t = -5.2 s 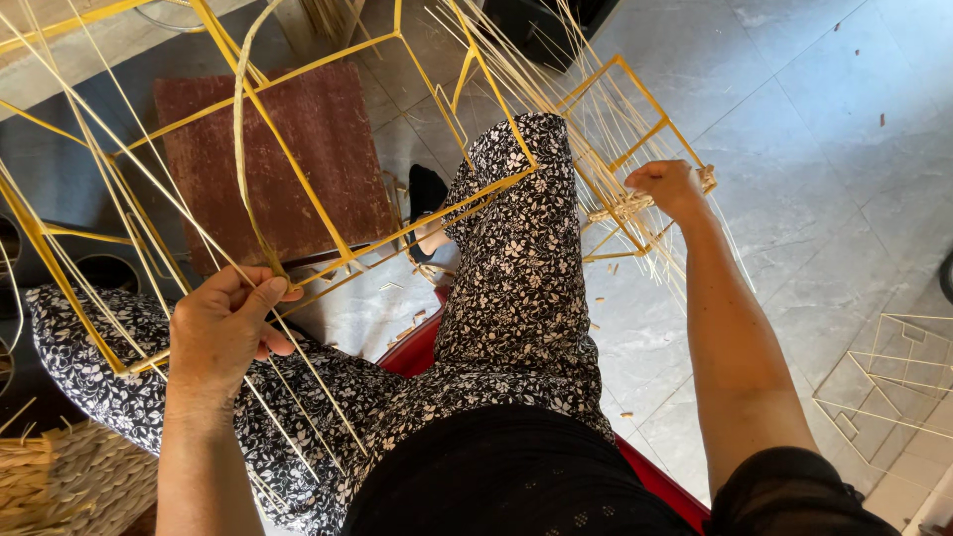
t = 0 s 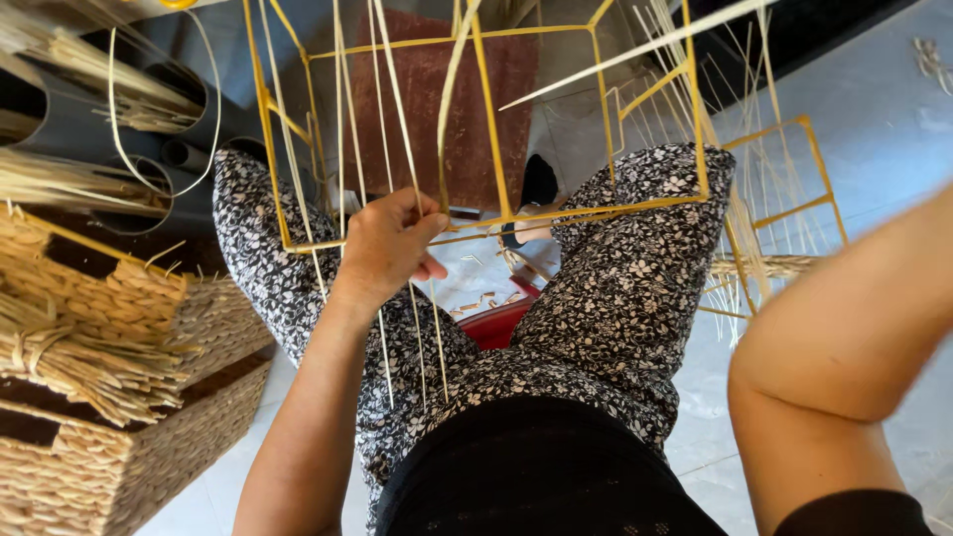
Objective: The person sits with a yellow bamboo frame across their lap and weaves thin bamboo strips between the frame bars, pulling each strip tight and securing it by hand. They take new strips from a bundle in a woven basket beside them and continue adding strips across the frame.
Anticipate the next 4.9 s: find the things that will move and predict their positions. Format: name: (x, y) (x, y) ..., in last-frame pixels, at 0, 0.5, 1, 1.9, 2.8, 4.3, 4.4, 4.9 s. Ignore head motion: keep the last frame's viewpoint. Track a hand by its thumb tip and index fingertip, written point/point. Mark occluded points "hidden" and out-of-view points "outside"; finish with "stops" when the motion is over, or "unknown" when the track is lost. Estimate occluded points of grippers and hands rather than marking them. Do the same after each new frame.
large yellow basket frame: (484, 82) (482, 95) (480, 98) (478, 111) (479, 105) stops
flat tan binding strip: (445, 97) (422, 98) (430, 108) (430, 129) (451, 236) (462, 232) (472, 238) (497, 121)
thin pale bamboo stick: hidden (559, 119) (448, 157) (444, 218) (439, 210) (441, 201) stops
left hand: (444, 218)/(441, 222) (438, 216)/(430, 217) (438, 217)/(430, 216) (431, 223)/(427, 208) (440, 212)/(439, 225) (448, 216)/(442, 227) (449, 216)/(443, 224) (457, 218)/(439, 218)

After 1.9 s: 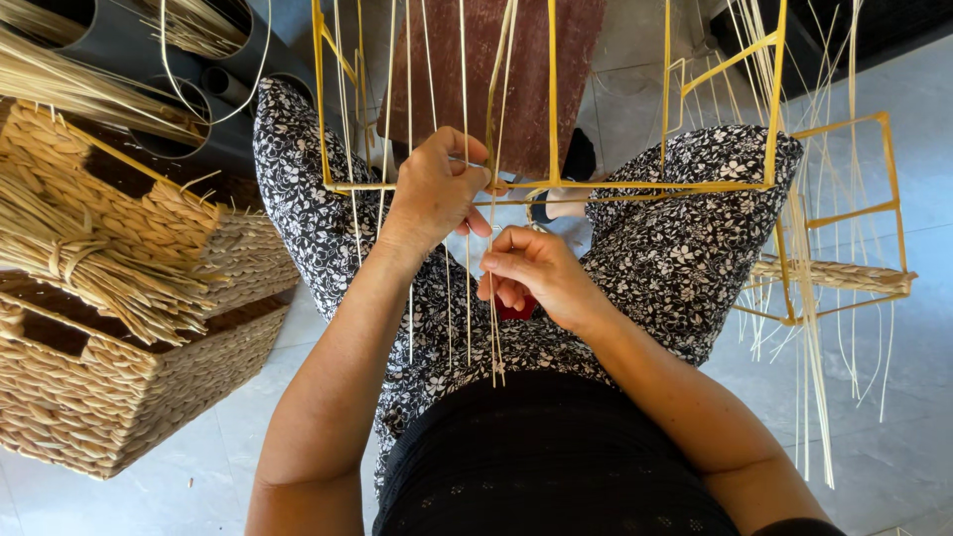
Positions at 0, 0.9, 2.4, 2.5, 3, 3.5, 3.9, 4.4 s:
flat tan binding strip: (496, 71) (498, 193) (511, 189) (518, 199) (571, 69) (547, 96) (539, 208) (587, 203)
thin pale bamboo stick: (496, 171) (493, 162) (496, 152) stops
left hand: (482, 174)/(479, 158) (494, 163)/(490, 178) (502, 168)/(493, 180) (503, 169)/(494, 177) (512, 171)/(492, 169) (513, 170)/(488, 169) (491, 174)/(487, 144) (510, 166)/(505, 143)
right hand: (490, 256)/(491, 269) (498, 193)/(488, 200) (509, 207)/(506, 202) (525, 214)/(519, 220) (581, 176)/(546, 182) (517, 225)/(537, 163) (549, 207)/(538, 218) (583, 143)/(561, 148)

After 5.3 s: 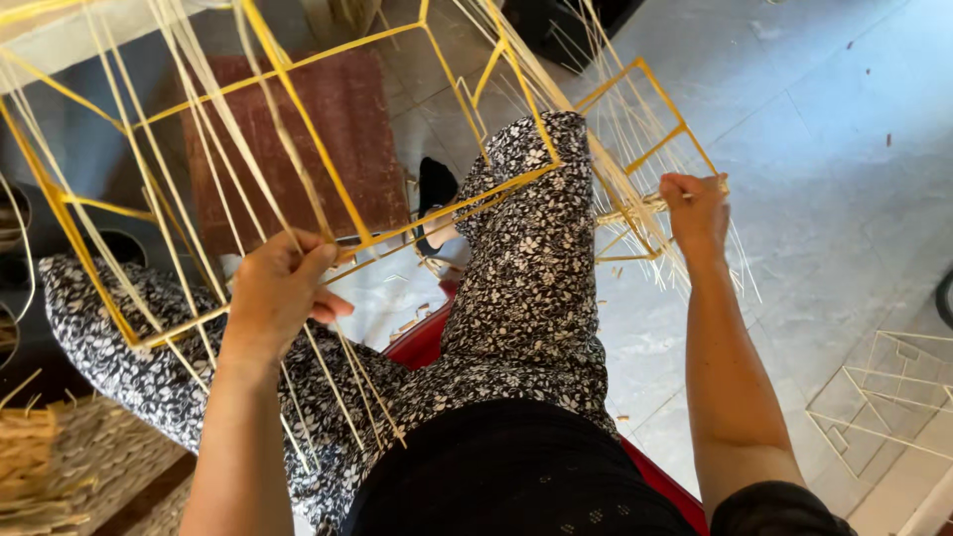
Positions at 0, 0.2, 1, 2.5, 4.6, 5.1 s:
large yellow basket frame: (298, 127) (310, 118) (294, 122) (301, 123) (285, 138) (291, 157)
flat tan binding strip: (280, 127) (286, 124) (273, 138) (270, 143) (257, 171) (277, 192)
thin pale bamboo stick: (283, 231) (291, 229) (276, 232) (287, 231) (280, 249) (286, 261)
thin pale bamboo stick: hidden hidden (670, 157) (638, 150) hidden (313, 235)
left hand: (328, 244)/(334, 252) (332, 244)/(337, 252) (319, 250)/(325, 260) (328, 246)/(329, 251) (310, 250)/(308, 250) (308, 254)/(294, 249)
right hand: (662, 180)/(666, 173) (649, 195)/(656, 190) (678, 170)/(681, 169) (637, 168)/(643, 165) unknown

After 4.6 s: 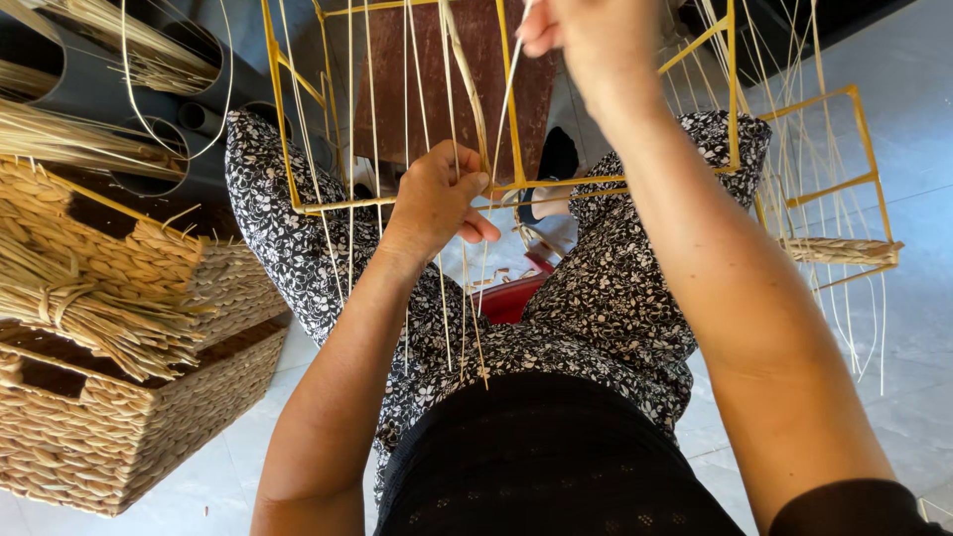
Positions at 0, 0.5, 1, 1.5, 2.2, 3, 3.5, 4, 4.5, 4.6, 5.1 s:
large yellow basket frame: (506, 57) (505, 77) (503, 78) (506, 62) (509, 58) (507, 57) (508, 49) (507, 44) (503, 50) stops
flat tan binding strip: (468, 82) (477, 108) (475, 107) (473, 125) (524, 212) (512, 206) (568, 236) (544, 205) (510, 206) (513, 221) (591, 232)
thin pale bamboo stick: (457, 164) (458, 177) (456, 178) (433, 171) (435, 164) (435, 160) (460, 158) (459, 154) (451, 160) stops
thin pale bamboo stick: hidden (489, 161) (491, 190) (493, 178) (493, 177) (490, 169) (494, 166) (493, 162) (502, 159) (503, 159) (488, 167)
left hand: (483, 173)/(479, 173) (480, 177)/(468, 168) (477, 180)/(478, 162) (476, 177)/(491, 169) (489, 170)/(488, 184) (499, 175)/(492, 196) (474, 178)/(465, 146) (499, 185)/(492, 159) (508, 175)/(495, 201) (507, 176)/(497, 200) (500, 191)/(503, 184)

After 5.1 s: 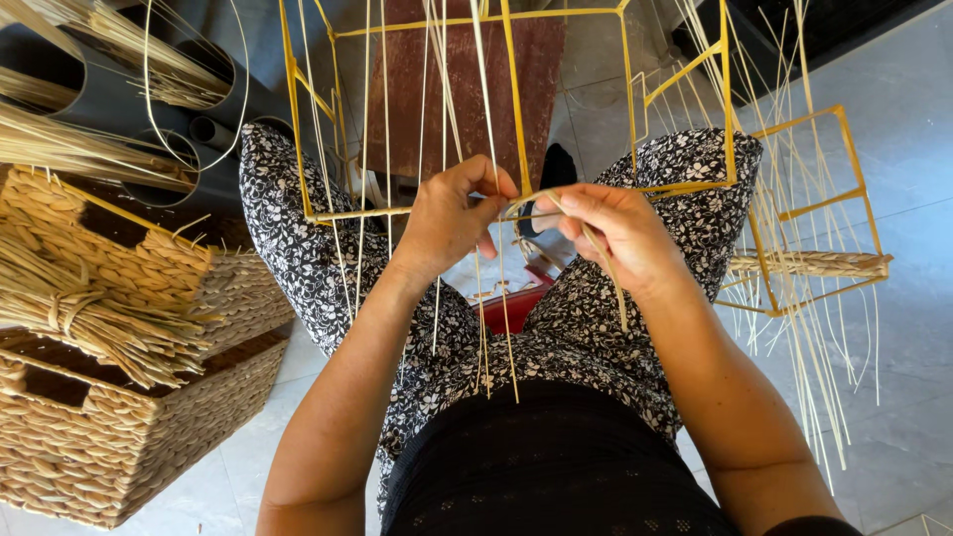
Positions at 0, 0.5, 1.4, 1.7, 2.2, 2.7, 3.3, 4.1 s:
flat tan binding strip: (593, 241) (520, 186) (528, 213) (587, 229) (582, 112) (540, 247) (571, 127) (549, 202)
left hand: (506, 201)/(508, 195) (510, 200)/(505, 193) (509, 188)/(512, 187) (518, 188)/(514, 180) (534, 183)/(525, 184) (526, 200)/(528, 191) (541, 181)/(528, 183) (543, 199)/(549, 191)
right hand: (569, 200)/(548, 206) (550, 159)/(523, 164) (565, 210)/(547, 221) (577, 186)/(548, 188) (568, 210)/(579, 164) (536, 222)/(539, 221) (565, 213)/(559, 205) (574, 201)/(554, 210)

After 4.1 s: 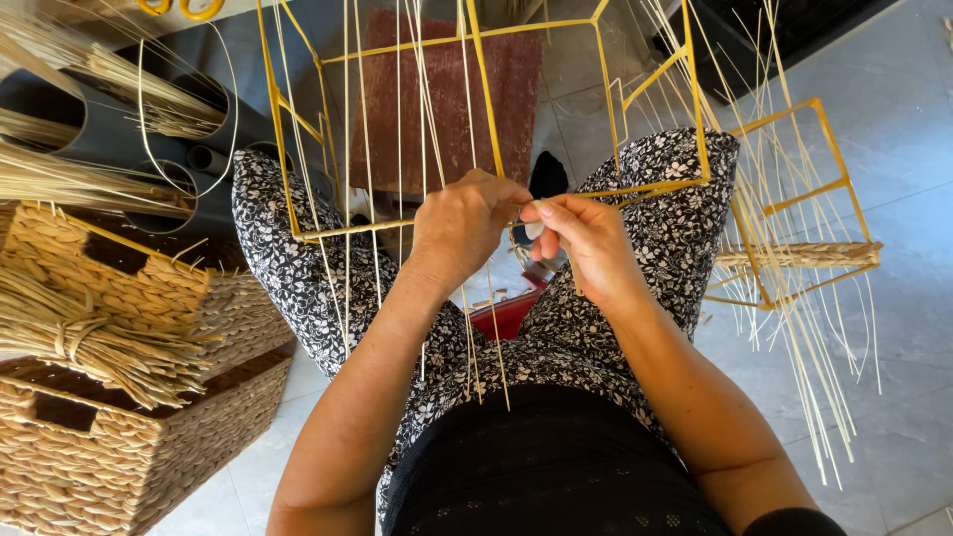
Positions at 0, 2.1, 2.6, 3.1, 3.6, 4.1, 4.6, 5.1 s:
flat tan binding strip: (524, 208) (519, 156) (508, 132) (509, 132) (505, 134) (525, 188) (534, 207) (549, 155)
thin pale bamboo stick: hidden (608, 110) (523, 146) (528, 179) (531, 186) (534, 180) (527, 176) (526, 175)
left hand: (518, 207)/(523, 198) (531, 189)/(522, 185) (524, 191)/(508, 177) (522, 188)/(508, 176) (518, 191)/(516, 167) (523, 187)/(533, 171) (535, 181)/(525, 191) (542, 190)/(523, 189)
right hand: (548, 206)/(530, 216) outside/(651, 6) (531, 89)/(527, 87) (540, 246)/(533, 255) (533, 259)/(531, 271) (528, 209)/(519, 164) (547, 204)/(540, 205) (597, 189)/(572, 200)

